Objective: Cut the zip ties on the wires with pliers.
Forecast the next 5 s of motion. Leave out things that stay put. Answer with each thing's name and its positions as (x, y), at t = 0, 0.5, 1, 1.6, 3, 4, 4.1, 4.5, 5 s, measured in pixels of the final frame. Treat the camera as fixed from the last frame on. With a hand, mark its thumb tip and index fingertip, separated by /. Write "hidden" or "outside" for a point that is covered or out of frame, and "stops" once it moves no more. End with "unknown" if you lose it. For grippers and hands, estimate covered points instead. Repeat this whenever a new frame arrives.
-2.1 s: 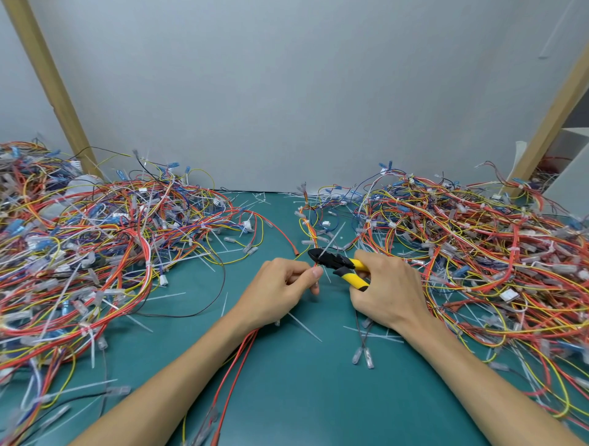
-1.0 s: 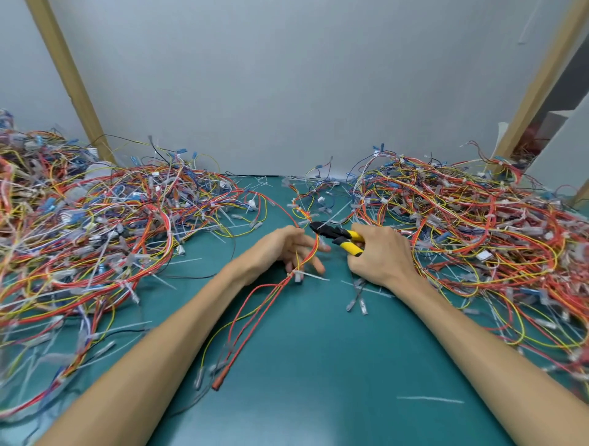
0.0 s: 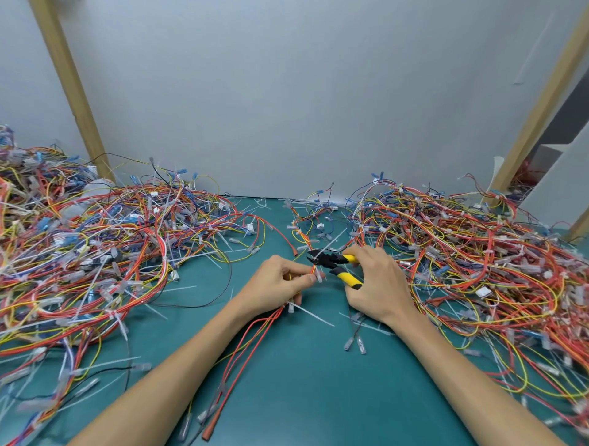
yellow and black cutting pliers: (336, 264) (338, 267) (339, 268) (351, 241) (383, 237) (382, 237) (383, 236) (386, 238) (380, 237)
red, orange and yellow wire harness: (306, 241) (308, 244) (308, 249) (309, 254) (292, 246) (365, 230) (380, 230) (371, 239) (309, 226)
left hand: (317, 275)/(325, 276) (314, 276)/(325, 276) (313, 277)/(325, 278) (315, 274)/(323, 278) (294, 233)/(285, 246) (334, 270)/(363, 256) (344, 275)/(385, 259) (355, 268)/(360, 287) (324, 267)/(328, 269)
right hand: (346, 283)/(345, 258) (350, 285)/(361, 278) (352, 286)/(363, 279) (351, 268)/(375, 241) (371, 240)/(370, 248) (370, 241)/(368, 251) (371, 243)/(368, 252) (370, 239)/(369, 250) (360, 252)/(368, 248)

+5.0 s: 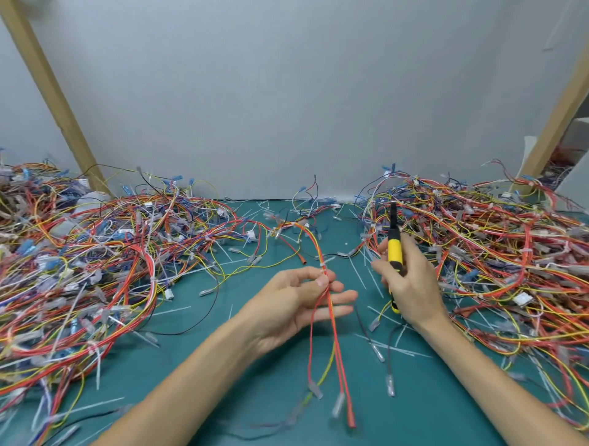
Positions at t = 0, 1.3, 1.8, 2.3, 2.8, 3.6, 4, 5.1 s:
yellow and black cutting pliers: (395, 241) (369, 249) (371, 251) (347, 264) (340, 271) (337, 274) stops
red, orange and yellow wire harness: (311, 235) (302, 233) (303, 231) (286, 229) (288, 230) (301, 233) stops
left hand: (331, 281)/(336, 283) (315, 277)/(322, 281) (317, 276)/(321, 279) (304, 264)/(309, 264) (305, 268)/(303, 279) (316, 279)/(311, 286) stops
right hand: (373, 260)/(382, 255) (356, 265)/(365, 253) (362, 266)/(372, 263) (349, 283)/(356, 254) (345, 291)/(347, 259) (347, 293)/(345, 261) (349, 291)/(346, 259) (348, 295)/(344, 268)

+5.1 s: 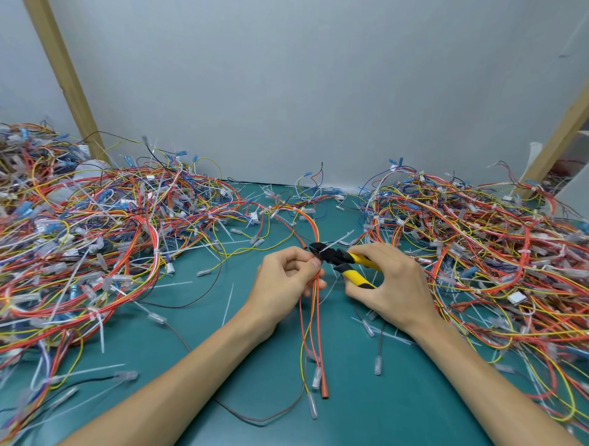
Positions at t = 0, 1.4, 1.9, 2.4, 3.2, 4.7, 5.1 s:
red, orange and yellow wire harness: (309, 219) (309, 218) (310, 218) (308, 217) (318, 219) (320, 228) (321, 229)
left hand: (317, 261)/(316, 267) (317, 261)/(316, 267) (315, 263)/(314, 267) (316, 260)/(317, 267) (303, 262)/(301, 281) (304, 270)/(302, 289) (302, 272)/(302, 289)
right hand: (350, 282)/(348, 255) (348, 281)/(348, 254) (347, 280)/(347, 249) (349, 279)/(349, 254) (349, 285)/(350, 250) (354, 285)/(356, 254) (351, 286)/(357, 264)

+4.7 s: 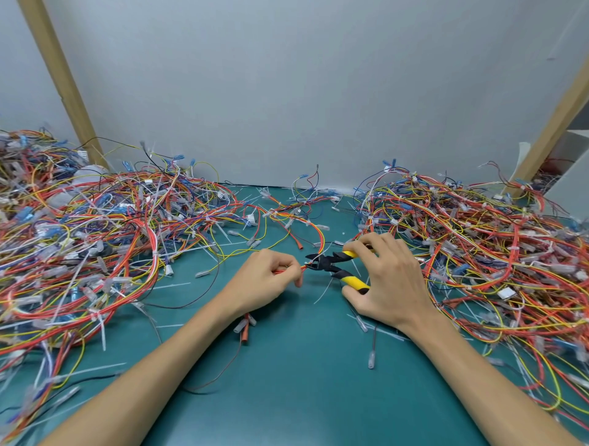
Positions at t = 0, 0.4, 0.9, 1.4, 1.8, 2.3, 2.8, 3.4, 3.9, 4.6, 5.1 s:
yellow and black cutting pliers: (339, 268) (338, 268) (339, 268) (342, 272) (343, 277) (353, 265) (363, 246) (374, 252) (387, 242) (407, 233) (408, 238)
red, orange and yellow wire harness: (315, 228) (315, 229) (313, 237) (313, 244) (314, 247) (311, 240) (276, 195) (268, 209) (349, 243) (350, 273) (347, 286)
left hand: (299, 270)/(298, 288) (297, 271)/(298, 288) (298, 271)/(291, 290) (297, 277)/(287, 293) (297, 279)/(287, 294) (297, 280)/(289, 296) (267, 240)/(275, 244) (268, 242)/(276, 234) (360, 311)/(366, 296) (330, 274)/(325, 309) (291, 259)/(298, 266)
right hand: (348, 283)/(350, 254) (345, 285)/(351, 263) (352, 279)/(349, 256) (358, 285)/(363, 273) (362, 290)/(370, 286) (367, 281)/(368, 274) (364, 263)/(371, 245) (371, 263)/(381, 269) (377, 252)/(386, 256) (387, 246)/(380, 243) (392, 259)/(383, 257)

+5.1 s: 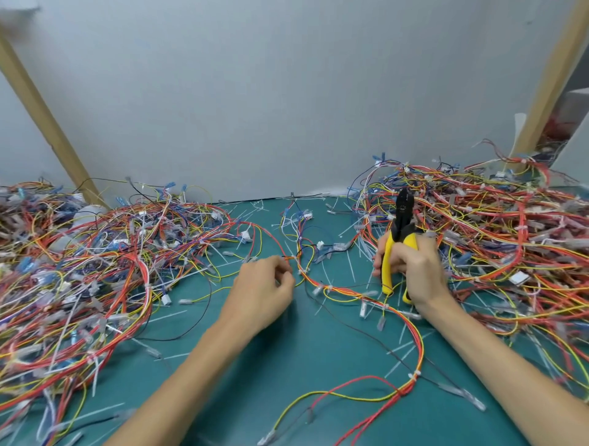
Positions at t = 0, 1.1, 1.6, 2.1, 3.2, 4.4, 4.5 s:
yellow and black cutting pliers: (400, 235) (399, 235) (399, 234) (404, 231) (340, 243) (353, 240) (353, 238)
red, orange and yellow wire harness: (345, 292) (322, 305) (324, 304) (322, 308) (322, 334) stops
left hand: (284, 272)/(293, 278) (292, 220)/(314, 217) (315, 245)/(313, 244) (304, 214)/(293, 236) (307, 264)/(299, 266) (291, 261)/(294, 276) (288, 261)/(291, 274)
right hand: (387, 259)/(378, 258) (385, 255)/(373, 257) (386, 252)/(374, 255) (389, 248)/(375, 247) (340, 276)/(347, 254) (352, 265)/(364, 256) (352, 264)/(366, 256)

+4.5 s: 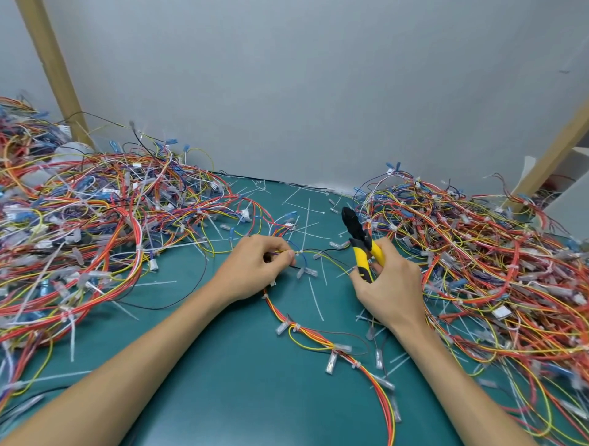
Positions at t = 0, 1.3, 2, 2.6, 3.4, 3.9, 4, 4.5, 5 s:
yellow and black cutting pliers: (361, 243) (329, 269) (322, 272) (326, 265) stops
right hand: (353, 268)/(370, 263) (325, 293)/(349, 271) (321, 292)/(339, 269) (330, 281)/(334, 257) (337, 287)/(337, 263) (343, 288)/(345, 282) (340, 288)/(341, 276) (342, 288)/(345, 282) (337, 284)/(339, 274)

